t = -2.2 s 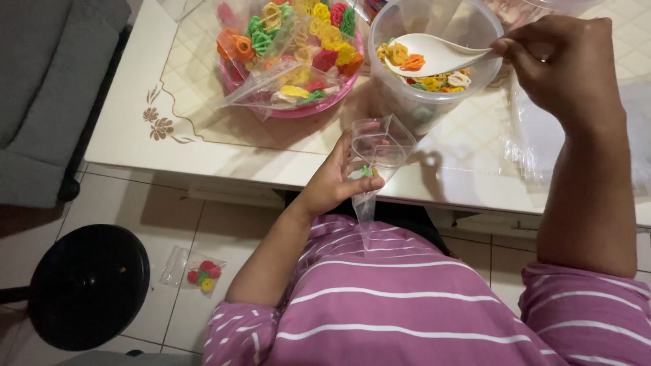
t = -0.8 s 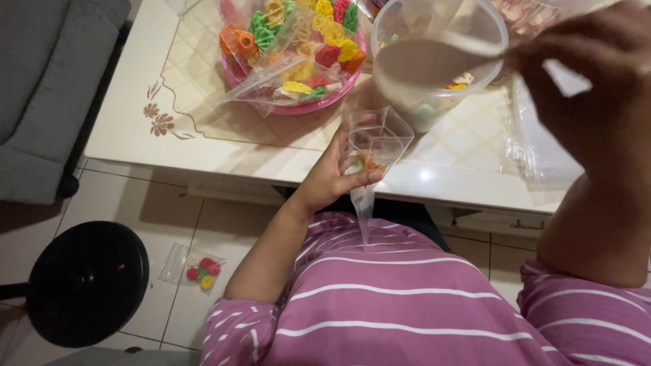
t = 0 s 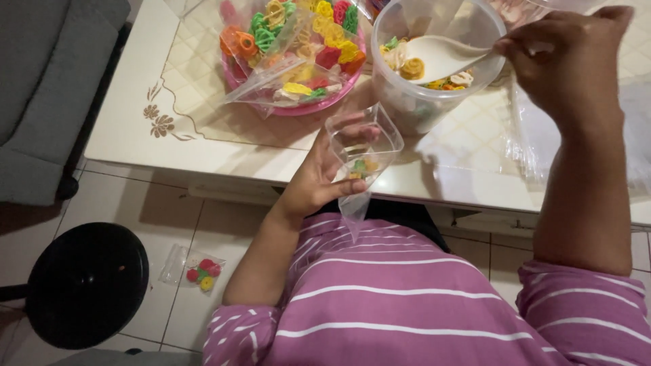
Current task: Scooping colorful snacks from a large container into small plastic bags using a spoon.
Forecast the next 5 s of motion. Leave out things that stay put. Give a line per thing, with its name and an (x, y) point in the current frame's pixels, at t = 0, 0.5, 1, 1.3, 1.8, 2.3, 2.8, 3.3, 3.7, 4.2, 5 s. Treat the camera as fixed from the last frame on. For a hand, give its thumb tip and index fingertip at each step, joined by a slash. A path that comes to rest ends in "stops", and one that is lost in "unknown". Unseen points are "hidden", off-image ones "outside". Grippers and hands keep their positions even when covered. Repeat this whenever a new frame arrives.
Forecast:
white plastic spoon: (450, 57) (474, 48) (451, 68) (438, 68) (428, 42) (466, 40) (452, 59) (451, 51) (440, 65) (441, 58) (448, 54)
small clear plastic snack bag: (361, 163) (376, 163) (377, 159) (377, 158) (380, 162) (380, 161) (378, 158) (378, 162) stops
left hand: (367, 185)/(361, 117) (382, 174)/(377, 119) (384, 162)/(368, 109) (383, 164)/(364, 107) (385, 177)/(383, 122) (383, 178)/(382, 123) (382, 172)/(378, 118) (382, 177)/(380, 123) (385, 179)/(384, 123) stops
right hand: (495, 42)/(505, 42) (532, 37)/(537, 32) (510, 49)/(524, 57) (504, 50)/(514, 57) (463, 32)/(459, 34) (515, 27)/(527, 31) (517, 47)/(529, 54) (498, 40)/(497, 51) (483, 59)/(490, 61) (492, 48)/(499, 43) (491, 48)/(501, 46)

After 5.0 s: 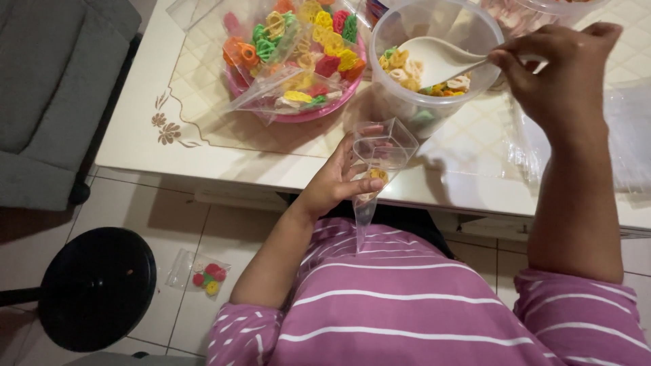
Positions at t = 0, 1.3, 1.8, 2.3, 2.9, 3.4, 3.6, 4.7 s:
white plastic spoon: (444, 61) (466, 38) (453, 71) (468, 56) (447, 88) (431, 104) (432, 103) (479, 25)
small clear plastic snack bag: (378, 168) (359, 185) (363, 162) (375, 165) (377, 166) (375, 171) (375, 172) (380, 164)
left hand: (381, 184)/(381, 131) (334, 196)/(362, 129) (369, 182)/(364, 122) (378, 183)/(378, 126) (381, 180)/(376, 124) (381, 179)/(378, 129) (382, 180)/(379, 127) (386, 184)/(388, 124)
right hand: (486, 55)/(496, 53) (518, 29)/(521, 36) (497, 66)/(506, 62) (519, 51)/(529, 49) (507, 71)/(520, 70) (480, 90)/(500, 88) (483, 84)/(500, 87) (534, 22)/(540, 27)

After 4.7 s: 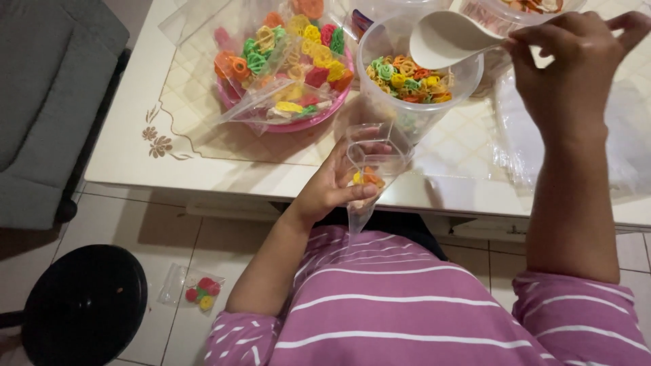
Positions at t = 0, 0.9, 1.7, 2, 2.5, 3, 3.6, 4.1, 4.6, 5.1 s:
white plastic spoon: (458, 39) (444, 65) (419, 94) (419, 71) (436, 73) stops
small clear plastic snack bag: (370, 171) (365, 171) (371, 173) (353, 168) (392, 124) (383, 128) (390, 143) (391, 154) stops
left hand: (377, 190)/(377, 133) (370, 190)/(370, 137) (376, 180)/(374, 130) (329, 187)/(363, 106) (383, 161)/(365, 86) (385, 149)/(384, 125) (391, 170)/(384, 169) (391, 170)/(371, 183) (384, 169)/(380, 175) (386, 172)/(383, 168)
right hand: (507, 35)/(513, 40) (491, 56)/(497, 53) (478, 80)/(490, 83) (459, 61)/(469, 59) (394, 165)/(397, 145) (395, 154)/(401, 132) (386, 175)/(394, 163) (383, 176)/(394, 176) (379, 183)/(389, 177) (377, 179)/(384, 179)

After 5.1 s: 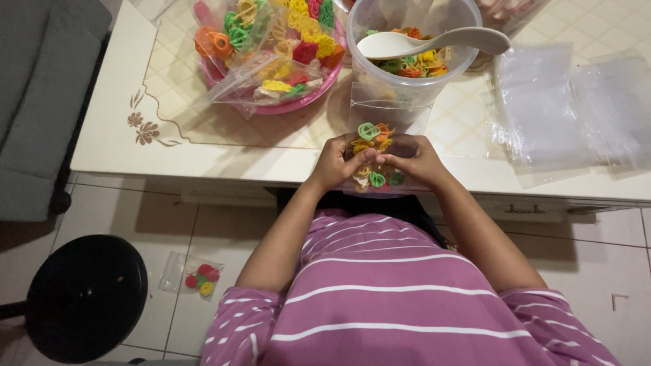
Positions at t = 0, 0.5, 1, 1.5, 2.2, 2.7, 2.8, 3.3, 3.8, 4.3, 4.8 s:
left hand: (379, 154)/(376, 149) (379, 155)/(376, 149) (378, 152)/(376, 152) (387, 170)/(378, 154) (385, 165)/(378, 143) (372, 161)/(369, 149) (375, 159)/(372, 146) (372, 160)/(372, 148) (377, 159)/(373, 150) (376, 154)/(373, 148) (373, 152)/(368, 154)
right hand: (370, 161)/(378, 161) (369, 161)/(378, 160) (368, 163)/(379, 163) (375, 162)/(390, 163) (385, 154)/(394, 151) (385, 164)/(400, 167) (379, 165)/(391, 163) (379, 158)/(385, 143) (381, 162)/(385, 151) stops

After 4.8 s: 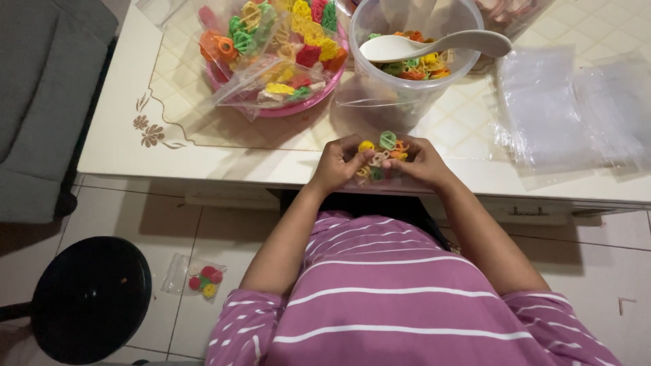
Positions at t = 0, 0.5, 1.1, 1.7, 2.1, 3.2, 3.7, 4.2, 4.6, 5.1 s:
left hand: (375, 153)/(371, 155) (374, 151)/(369, 153) (377, 161)/(369, 155) (378, 163)/(369, 152) (378, 159)/(371, 154) (382, 165)/(373, 151) stops
right hand: (383, 166)/(387, 154) (378, 172)/(386, 154) (379, 166)/(384, 153) (380, 163)/(385, 153) (383, 161)/(386, 147) (382, 166)/(385, 156) (382, 157)/(387, 148) (384, 155)/(385, 143) stops

